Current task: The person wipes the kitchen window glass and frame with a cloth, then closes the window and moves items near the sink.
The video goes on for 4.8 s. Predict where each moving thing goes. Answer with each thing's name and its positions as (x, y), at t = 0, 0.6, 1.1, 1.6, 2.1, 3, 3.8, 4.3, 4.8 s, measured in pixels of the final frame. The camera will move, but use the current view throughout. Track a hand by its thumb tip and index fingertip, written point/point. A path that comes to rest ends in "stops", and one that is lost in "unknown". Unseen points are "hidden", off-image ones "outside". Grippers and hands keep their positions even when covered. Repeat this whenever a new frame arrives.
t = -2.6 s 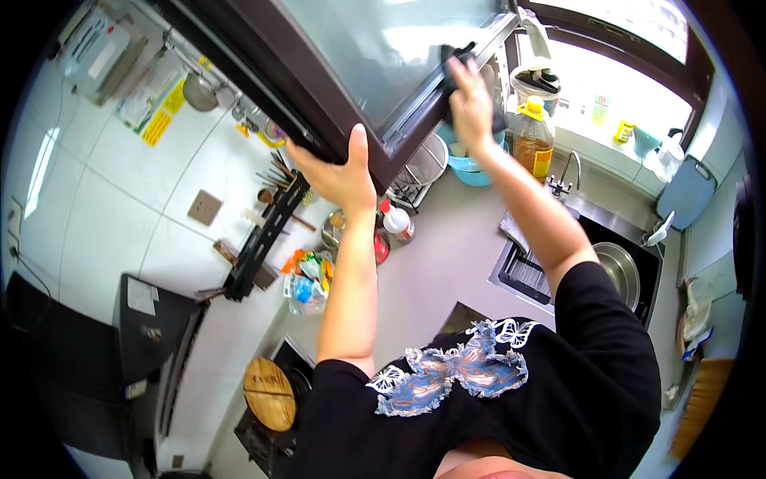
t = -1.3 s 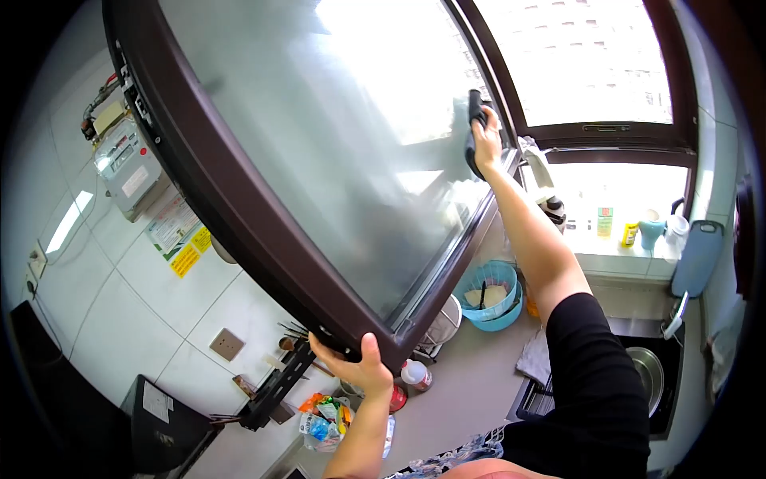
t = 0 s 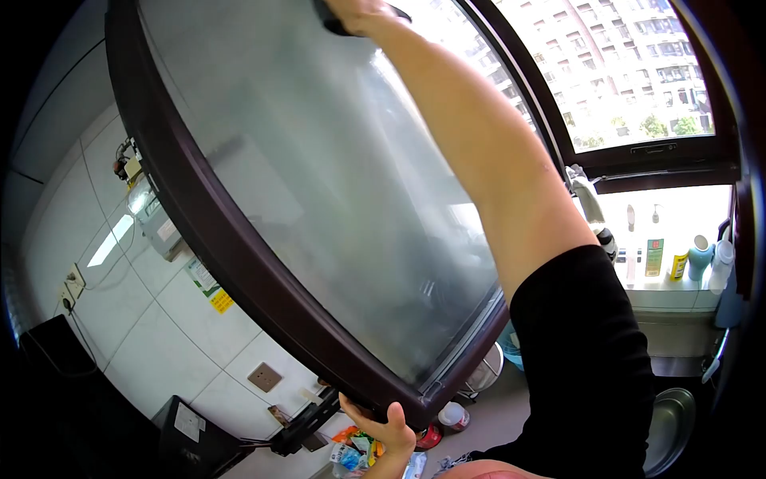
dark grey and pink cleaning cloth: (335, 20) (528, 109) (559, 192) (500, 320) (502, 255) (472, 344) (545, 210) (564, 171) (523, 199)
brown-framed frosted window sash: (329, 192) (371, 195) (377, 209) (392, 240) (388, 246) (393, 299) (387, 231) (397, 220) (390, 241)
right hand: outside (526, 117)/(531, 106) (550, 200)/(559, 196) (474, 350)/(503, 322) (478, 292)/(511, 259) (456, 372)/(481, 339) (531, 232)/(547, 212) (549, 180)/(564, 170) (508, 227)/(529, 197)

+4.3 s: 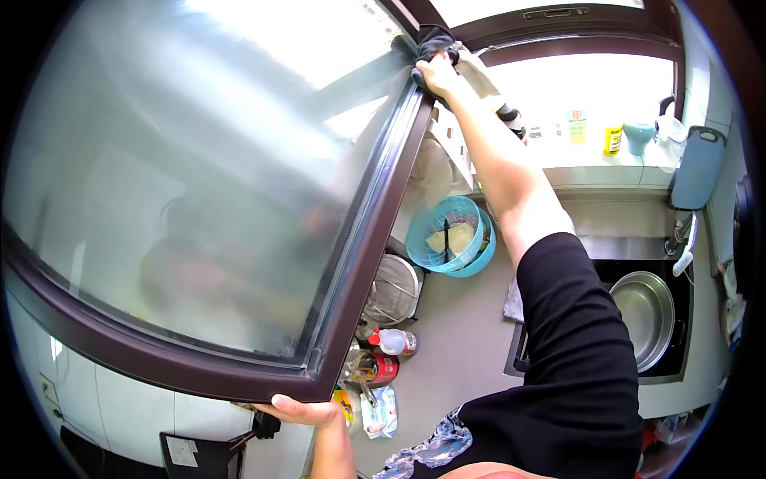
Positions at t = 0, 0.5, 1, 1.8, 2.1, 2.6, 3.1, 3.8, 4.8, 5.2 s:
dark grey and pink cleaning cloth: (433, 48) (358, 92) (118, 252) outside (34, 246) (152, 387) hidden hidden hidden outside
brown-framed frosted window sash: (209, 180) (188, 218) (179, 190) (152, 215) (146, 239) (91, 215) (124, 263) (131, 242) (165, 202) (169, 191)
left hand: (271, 398)/(241, 378) (277, 396)/(241, 380) (280, 387)/(242, 379) (291, 380)/(247, 378) (288, 384)/(247, 381) (288, 381)/(244, 383) (284, 388)/(243, 386) (287, 390)/(246, 383) (300, 385)/(257, 375) (292, 395)/(251, 380)
right hand: (415, 62)/(435, 47) (346, 132)/(368, 87) (164, 282)/(105, 248) (235, 1)/outside (48, 272)/(25, 223) (194, 399)/(143, 395) unknown

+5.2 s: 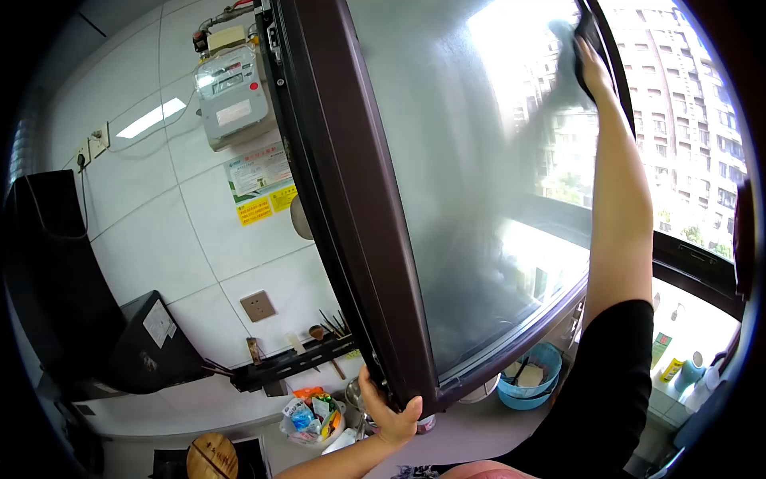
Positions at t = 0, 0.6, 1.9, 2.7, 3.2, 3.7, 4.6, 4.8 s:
dark grey and pink cleaning cloth: (584, 50) (592, 114) (609, 231) (487, 289) (594, 249) (596, 262) (500, 365) (445, 400)
brown-framed frosted window sash: (467, 186) (469, 231) (472, 280) (462, 307) (467, 298) (462, 327) (474, 325) (476, 325)
right hand: (586, 58)/(577, 34) (584, 105)/(593, 104) (601, 224)/(608, 218) (458, 326)/(488, 285) (583, 255)/(590, 249) (588, 264)/(595, 262) (486, 394)/(492, 371) (438, 428)/(451, 402)

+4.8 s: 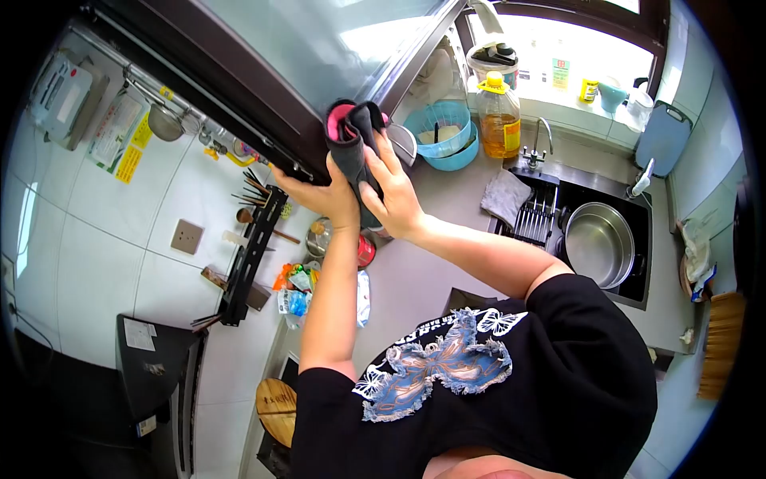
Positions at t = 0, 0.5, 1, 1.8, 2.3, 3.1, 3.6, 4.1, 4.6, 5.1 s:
dark grey and pink cleaning cloth: (354, 144) (434, 16) (344, 39) (442, 11) (357, 147) (431, 244) (369, 312) (367, 331) (368, 342) (378, 341)
brown-framed frosted window sash: (317, 48) (300, 27) outside (309, 52) (327, 111) (319, 171) (320, 133) (328, 59) (338, 50) (429, 1)
left hand: (333, 150)/(274, 160) (333, 151)/(276, 157) (327, 155)/(278, 161) (329, 159)/(277, 161) (332, 156)/(282, 159) (325, 214)/(306, 183) (333, 314)/(350, 290) (343, 334)/(353, 310) (346, 344)/(358, 321) (355, 342)/(369, 321)
right hand: (371, 176)/(360, 141) (423, 25)/(428, 19) (356, 72)/(348, 33) (442, 15)/(446, 15) (354, 181)/(360, 148) (449, 224)/(426, 223) (356, 268)/(348, 254) (297, 180)/(318, 103) (318, 175)/(346, 94) (417, 167)/(502, 69)

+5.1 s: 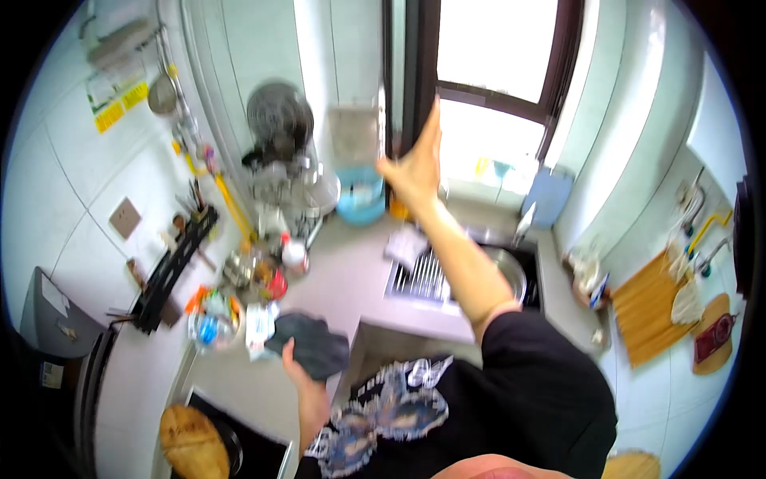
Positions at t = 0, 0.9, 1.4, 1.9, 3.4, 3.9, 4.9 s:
dark grey and pink cleaning cloth: (311, 342) (327, 335) (348, 327) (386, 307) (474, 243) (480, 229) (529, 1)
brown-framed frosted window sash: (413, 72) (446, 23) (467, 56) (483, 82) (503, 57) (503, 57) (527, 38)
left hand: (290, 342)/(301, 323) (312, 332)/(329, 317) (334, 321)/(353, 309) (374, 302)/(389, 291) (471, 234)/(484, 234) (478, 221)/(492, 224) (556, 21)/(543, 2)
right hand: (384, 156)/(442, 105) (481, 159)/(523, 111) (511, 160)/(542, 116) (541, 156)/(560, 117) (689, 129)/(702, 105) unknown

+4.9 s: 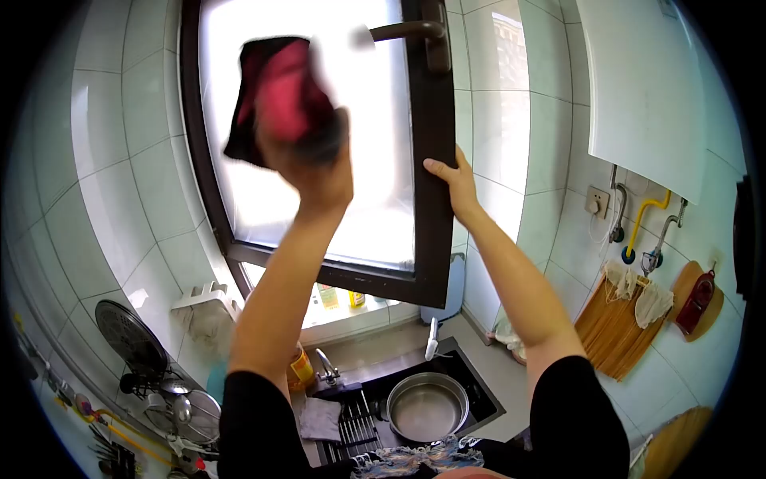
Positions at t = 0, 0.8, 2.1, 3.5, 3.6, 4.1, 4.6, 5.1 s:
dark grey and pink cleaning cloth: (283, 102) (431, 47) (407, 38) (450, 242) (448, 258) (400, 316) (295, 317) (400, 288)
brown-framed frosted window sash: (335, 144) (344, 159) (347, 153) (336, 222) (334, 222) (334, 234) stops
left hand: (347, 112)/(309, 89) (433, 31)/(436, 14) (403, 31)/(410, 10) (446, 246)/(443, 216) (444, 260)/(439, 234) (401, 305)/(402, 304) (274, 303)/(284, 302) (403, 310)/(415, 297)
right hand: (425, 163)/(438, 137) (427, 167)/(442, 142) (430, 167)/(440, 146) (454, 195)/(437, 184) (449, 191)/(433, 184) (464, 186)/(448, 184) stops

